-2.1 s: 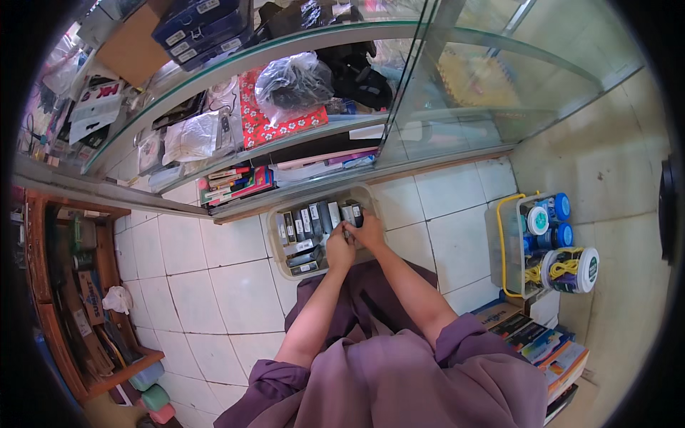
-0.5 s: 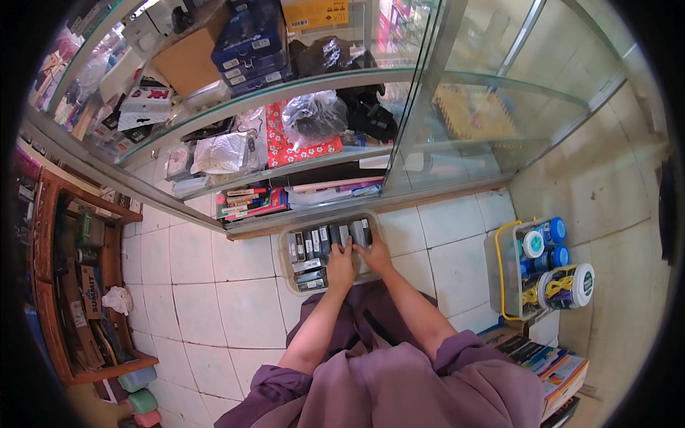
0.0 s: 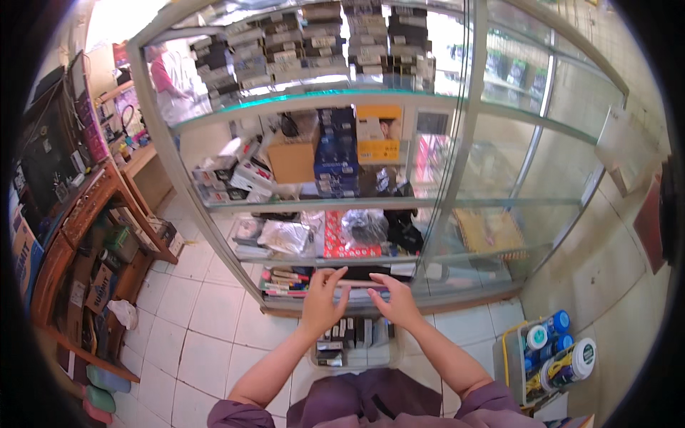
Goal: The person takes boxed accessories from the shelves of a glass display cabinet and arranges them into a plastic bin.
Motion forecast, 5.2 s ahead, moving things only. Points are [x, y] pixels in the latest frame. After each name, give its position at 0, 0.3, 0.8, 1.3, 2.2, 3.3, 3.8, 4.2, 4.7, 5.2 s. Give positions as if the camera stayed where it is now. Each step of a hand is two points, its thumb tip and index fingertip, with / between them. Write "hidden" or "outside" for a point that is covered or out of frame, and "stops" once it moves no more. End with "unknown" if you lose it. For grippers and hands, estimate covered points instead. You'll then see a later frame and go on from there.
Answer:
stack of white and black-gold boxes: [365, 9] [365, 9] [360, 8] [359, 15] [367, 3] [408, 367] [404, 359] [410, 336] [406, 320] [394, 313]
left hand: [347, 290]/[344, 271] [323, 160]/[322, 135] [346, 24]/[339, 9] [355, 26]/[351, 15] outside/[343, 10] [392, 357]/[390, 333] [390, 367]/[391, 352] [376, 345]/[388, 332] [373, 346]/[382, 335] [373, 345]/[374, 338]
right hand: [372, 291]/[375, 276] [361, 168]/[362, 148] [366, 21]/[382, 5] [373, 24]/[379, 24] outside/[399, 3] [401, 358]/[410, 345] [405, 364]/[412, 363] [412, 350]/[421, 348] [403, 341]/[414, 336] [387, 337]/[402, 326]

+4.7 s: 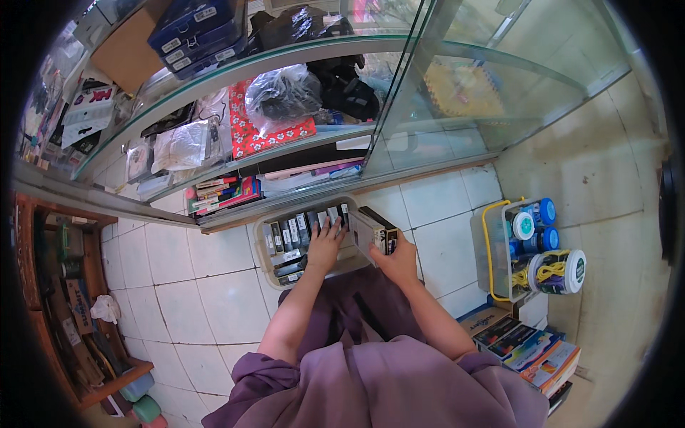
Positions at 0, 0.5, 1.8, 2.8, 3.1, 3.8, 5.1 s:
grey accessory boxes with white labels: [337, 216] [330, 217] stops
stack of white and black-gold boxes: [374, 232] [356, 224] [344, 209] [349, 208] [344, 216] stops
left hand: [337, 242]/[344, 226] [337, 240]/[336, 230] [340, 239]/[334, 208] [340, 239]/[331, 214] [327, 247]/[306, 225] unknown
right hand: [372, 246]/[385, 233] [351, 241]/[367, 221] [340, 213]/[349, 201] [346, 216]/[357, 200] [335, 229]/[342, 211] unknown

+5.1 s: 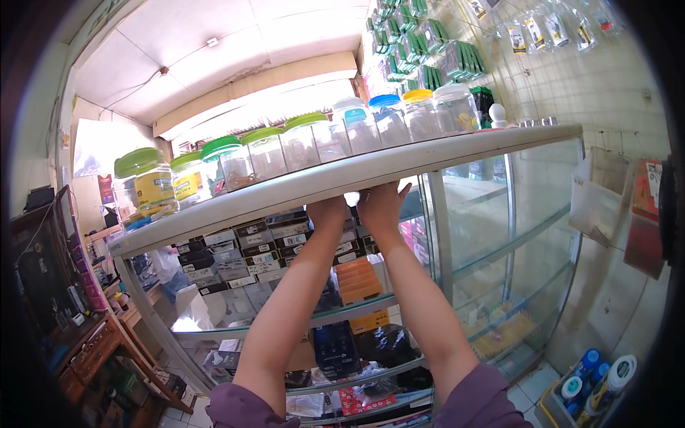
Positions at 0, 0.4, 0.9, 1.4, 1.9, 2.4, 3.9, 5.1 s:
stack of black boxes with yellow trim: [352, 201] [354, 199] [327, 306] outside outside outside outside outside
left hand: [334, 178]/[319, 175] [335, 202]/[323, 196] [288, 293]/[289, 293] outside/[317, 427] outside outside outside outside
right hand: [364, 188]/[372, 176] [364, 211]/[373, 180] [350, 321]/[352, 283] outside outside outside outside outside

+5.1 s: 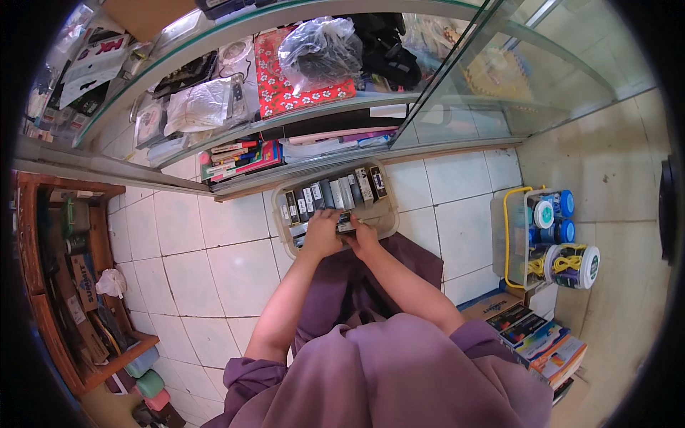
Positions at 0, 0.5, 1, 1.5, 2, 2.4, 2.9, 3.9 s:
left hand: [334, 232]/[342, 212] [337, 235]/[338, 217] [344, 241]/[339, 217] [260, 181]/[208, 116] unknown
right hand: [352, 214]/[348, 214] [355, 203]/[344, 212] [369, 207]/[359, 210] [376, 114]/[341, 73] unknown

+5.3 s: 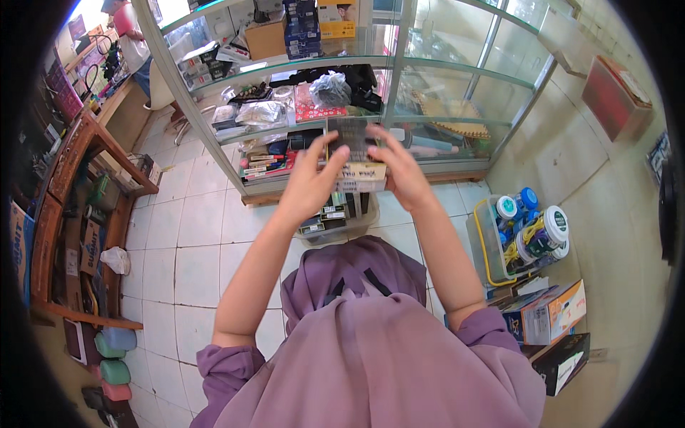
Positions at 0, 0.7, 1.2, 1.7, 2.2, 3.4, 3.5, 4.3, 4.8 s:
stack of boxes with handwritten white labels: [355, 158] [370, 213] [360, 208] [356, 217] [356, 215] [357, 203] stops
left hand: [343, 156]/[331, 140] [360, 228]/[363, 202] [351, 219]/[352, 202] [348, 225]/[349, 208] [348, 226]/[347, 209] [313, 2]/outside outside outside outside
right hand: [372, 149]/[368, 132] [378, 201]/[378, 201] [365, 210]/[366, 197] [366, 223]/[362, 207] [370, 219]/[364, 204] [338, 19]/[341, 4] outside outside outside

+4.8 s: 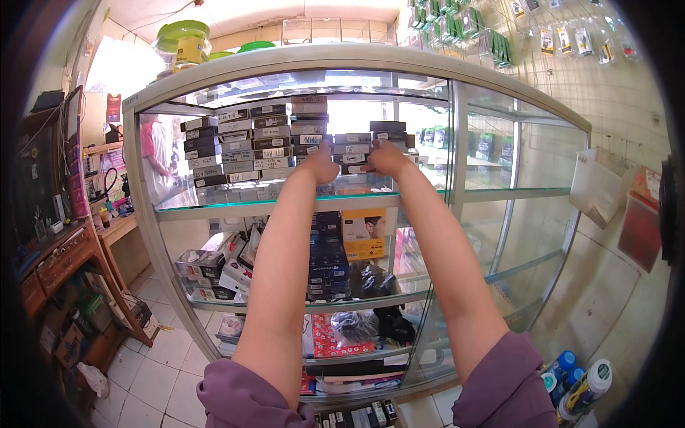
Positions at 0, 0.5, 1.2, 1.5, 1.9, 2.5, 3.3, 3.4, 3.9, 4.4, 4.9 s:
grey box with dark phone picture: [352, 139] [356, 139] [356, 139] [367, 144] [362, 130] hidden outside outside outside outside outside
grey box with white sticker: [352, 151] [356, 151] [360, 151] [368, 156] [363, 140] hidden outside outside outside outside outside
left hand: [335, 167]/[329, 144] [333, 167]/[329, 144] [345, 155]/[330, 134] [345, 130]/[331, 131] [338, 134]/[334, 143] [376, 268]/[348, 234] outside outside outside outside outside
right hand: [372, 161]/[367, 148] [367, 150]/[367, 145] [371, 129]/[374, 141] [371, 129]/[386, 133] [370, 137]/[378, 142] [445, 261]/[431, 241] outside outside outside outside outside

